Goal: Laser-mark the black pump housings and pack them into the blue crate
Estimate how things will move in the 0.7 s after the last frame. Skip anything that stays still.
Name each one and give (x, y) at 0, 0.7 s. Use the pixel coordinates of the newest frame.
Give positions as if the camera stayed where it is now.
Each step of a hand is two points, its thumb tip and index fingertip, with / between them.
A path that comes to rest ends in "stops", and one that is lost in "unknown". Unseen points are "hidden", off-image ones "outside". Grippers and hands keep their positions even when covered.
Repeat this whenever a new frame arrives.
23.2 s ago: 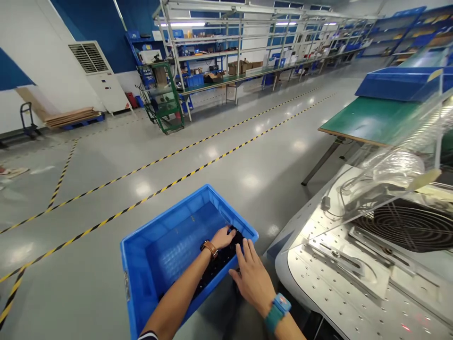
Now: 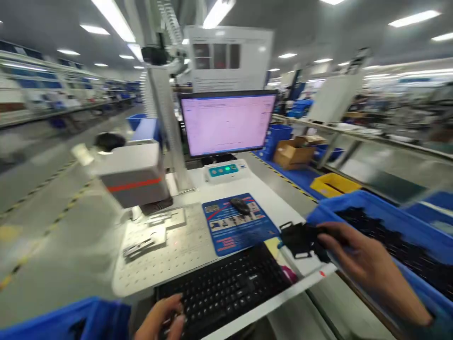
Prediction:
black pump housing: (303, 240) (171, 250)
left hand: (190, 305)/(186, 286) (175, 258)/(165, 243)
right hand: (315, 236)/(312, 228) (179, 243)/(175, 232)

